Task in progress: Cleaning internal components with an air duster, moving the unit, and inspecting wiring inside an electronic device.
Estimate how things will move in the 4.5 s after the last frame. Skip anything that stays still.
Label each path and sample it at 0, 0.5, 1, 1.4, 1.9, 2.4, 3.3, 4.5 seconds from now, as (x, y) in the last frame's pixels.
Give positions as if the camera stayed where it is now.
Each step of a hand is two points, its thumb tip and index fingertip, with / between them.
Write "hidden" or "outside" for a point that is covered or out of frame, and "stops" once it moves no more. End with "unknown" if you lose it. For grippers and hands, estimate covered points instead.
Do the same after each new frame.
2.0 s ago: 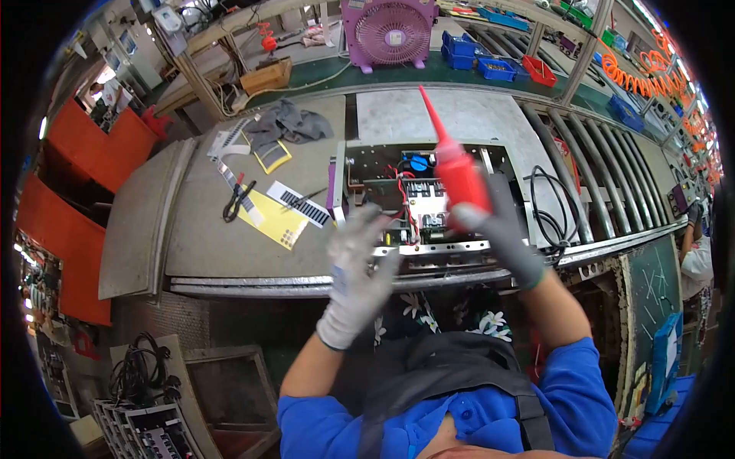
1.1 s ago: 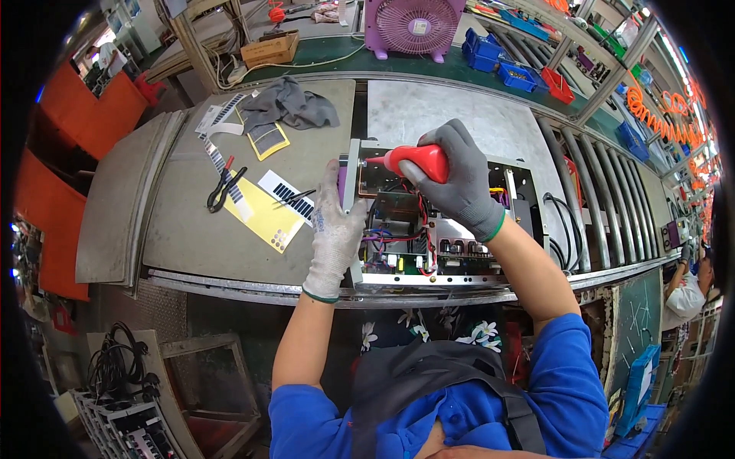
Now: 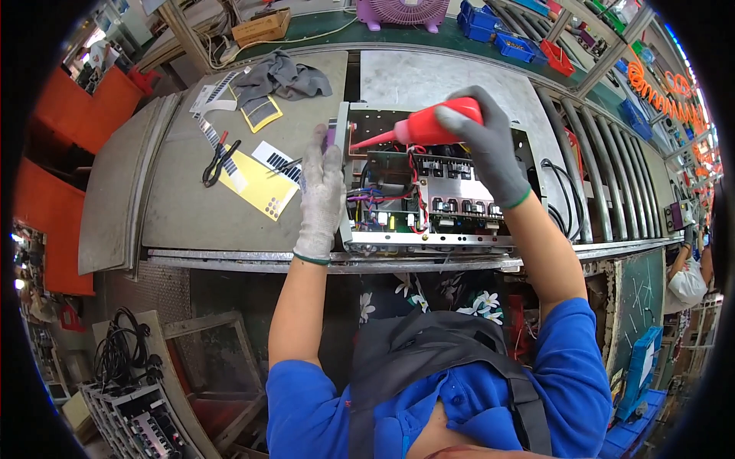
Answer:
red squeeze bottle with long nozzle: (436, 124) (478, 126) (403, 116) (386, 127) (389, 130) (438, 120) (404, 118) (485, 178)
open electronic unit with purple front panel: (431, 184) (425, 181) (433, 168) (423, 170) (424, 172) (425, 165) (417, 156) (434, 167)
left hand: (339, 153)/(324, 127) (341, 157)/(318, 129) (352, 172)/(325, 138) (347, 178)/(324, 141) (351, 177)/(324, 141) (349, 183)/(323, 145) (348, 191)/(323, 146) (355, 162)/(322, 145)
right hand: (441, 110)/(446, 107) (504, 111)/(489, 111) (393, 122)/(408, 102) (373, 135)/(389, 116) (377, 135)/(391, 117) (435, 119)/(453, 111) (395, 129)/(406, 109) (485, 189)/(501, 159)

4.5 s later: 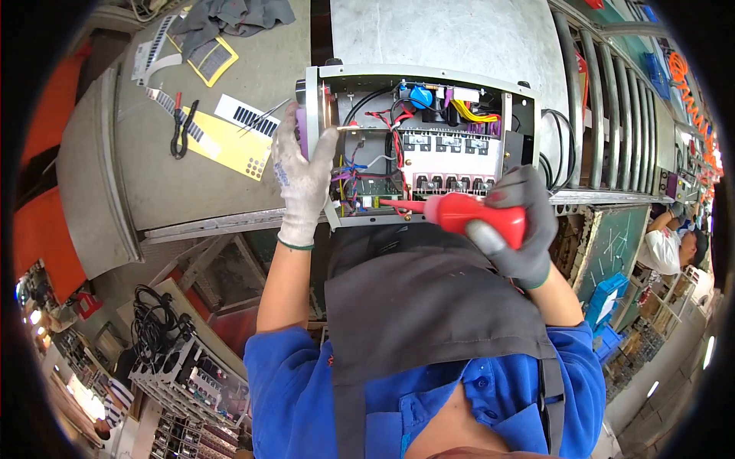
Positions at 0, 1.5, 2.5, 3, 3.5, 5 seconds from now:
red squeeze bottle with long nozzle: (471, 217) (465, 228) (394, 229) (401, 230) (406, 232) (510, 123)
left hand: (334, 133)/(293, 110) (329, 127)/(290, 107) (313, 125)/(294, 107) (311, 125)/(290, 107) (309, 126)/(287, 109) (426, 106)/(429, 62)
right hand: (468, 227)/(493, 199) (459, 231)/(484, 225) (387, 237)/(408, 225) (389, 240)/(413, 226) (394, 242)/(417, 229) (496, 119)/(525, 116)

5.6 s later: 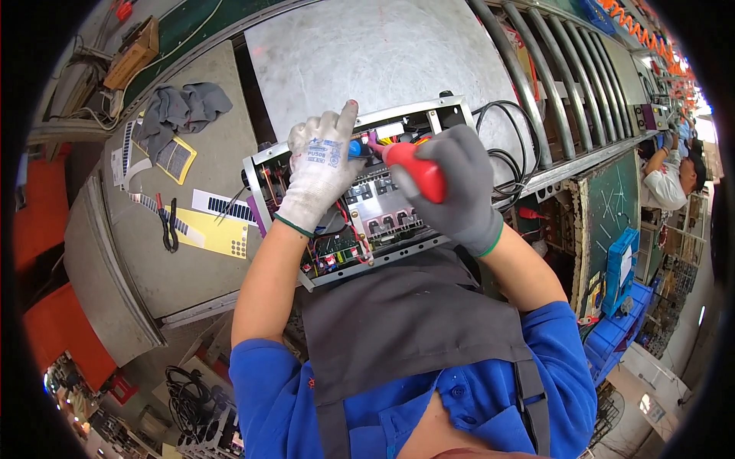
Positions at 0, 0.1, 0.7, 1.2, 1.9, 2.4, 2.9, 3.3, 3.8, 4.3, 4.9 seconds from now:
red squeeze bottle with long nozzle: (413, 165) (429, 156) (454, 145) (466, 150) (474, 152) (520, 155) (472, 187) (446, 188) (448, 191) (466, 185) (464, 185)
open electronic unit with purple front panel: (367, 193) (370, 190) (372, 186) (369, 187) (372, 179) (387, 189) (373, 191) (373, 195) (373, 191) (373, 187) (381, 192)
left hand: (355, 159)/(350, 106) (358, 161)/(351, 104) (376, 164)/(349, 104) (374, 163)/(347, 107) (371, 163)/(343, 104) (395, 144)/(389, 94) (401, 125)/(369, 102) (387, 131)/(357, 109) (402, 125)/(373, 101) (401, 118)/(376, 93) (405, 125)/(373, 106)
right hand: (397, 174)/(415, 160) (423, 154)/(448, 139) (456, 138)/(473, 132) (461, 148)/(483, 141) (465, 147)/(488, 143) (541, 158)/(524, 155) (465, 191)/(492, 177) (431, 182)/(455, 182) (435, 184)/(456, 184) (452, 171)/(472, 169) (453, 172)/(475, 172)

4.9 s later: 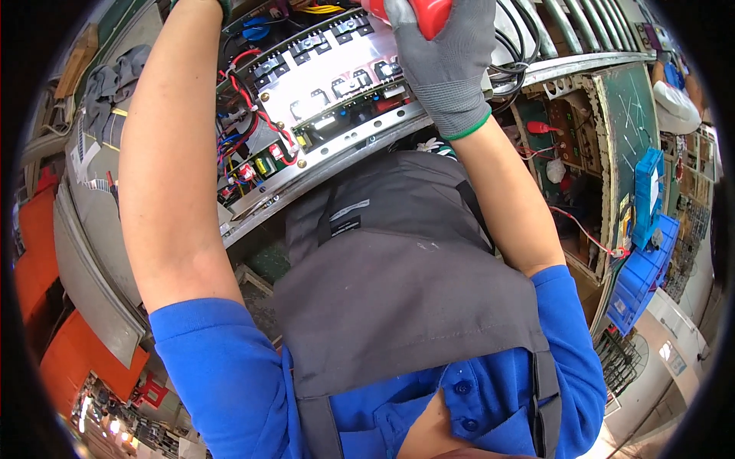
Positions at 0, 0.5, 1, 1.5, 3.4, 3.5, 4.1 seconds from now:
red squeeze bottle with long nozzle: (419, 11) (524, 50) (508, 9) (501, 23) hidden hidden hidden
open electronic unit with purple front panel: (322, 80) (310, 80) (314, 67) (324, 52) outside outside outside
left hand: outside (157, 108)/(131, 79) (279, 205)/(184, 181) (273, 200)/(252, 179) outside outside outside
right hand: outside (566, 68)/(529, 39) (530, 15)/(514, 6) (518, 24)/(486, 18) unknown

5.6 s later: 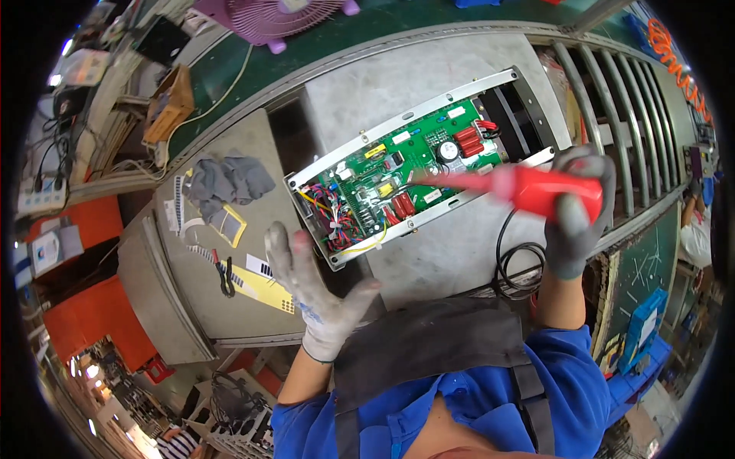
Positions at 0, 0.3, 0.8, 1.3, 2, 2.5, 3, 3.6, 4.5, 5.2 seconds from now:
red squeeze bottle with long nozzle: (540, 190) (500, 208) (497, 188) (535, 118) (433, 132) (408, 145) (404, 147) (415, 136) (375, 146) (448, 159)
open electronic unit with purple front panel: (419, 161) (419, 161) (436, 153) (429, 119) (416, 112) (420, 109) (420, 108) (421, 106) (417, 111) (417, 115)
left hand: (366, 270)/(303, 227) (411, 252)/(355, 190) (410, 268)/(358, 197) (336, 132)/(302, 85) (321, 91)/(309, 71) (327, 95)/(312, 73) (325, 94)/(310, 72) (322, 92)/(310, 73) (310, 88)/(311, 71) (310, 90)/(306, 72)
right hand: (561, 198)/(572, 166) (494, 221)/(517, 197) (481, 204)/(499, 176) (573, 115)/(565, 98) (427, 139)/(444, 128) (408, 151)/(423, 139) (403, 153)/(418, 144) (408, 143)/(425, 132) (373, 150)/(379, 143) (455, 159)/(476, 139)

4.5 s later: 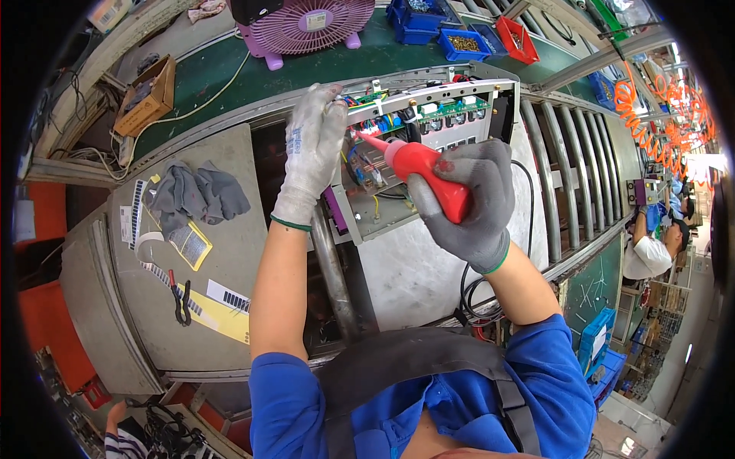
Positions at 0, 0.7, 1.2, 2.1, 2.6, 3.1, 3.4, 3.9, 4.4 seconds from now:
red squeeze bottle with long nozzle: (427, 174) (463, 195) (590, 192) (570, 214) (538, 320) (582, 322) (587, 295) stops
open electronic unit with purple front panel: (413, 149) (411, 153) (443, 203) (413, 174) (426, 177) (499, 246) (503, 242) (522, 228) (524, 229)
left hand: (341, 107)/(337, 91) (338, 110)/(332, 91) (398, 283)/(377, 252) (347, 269)/(344, 265) (339, 214)/(347, 202) (456, 284)/(441, 224) (444, 291)/(407, 230) (485, 268)/(437, 214) (493, 265)/(445, 209)
right hand: (417, 178)/(441, 173) (469, 196)/(488, 181) (603, 196)/(588, 178) (578, 219)/(565, 207) (550, 329)/(541, 318) (575, 332)/(591, 314) (579, 303)/(594, 288) (572, 309)/(591, 292) (575, 311)/(598, 291)

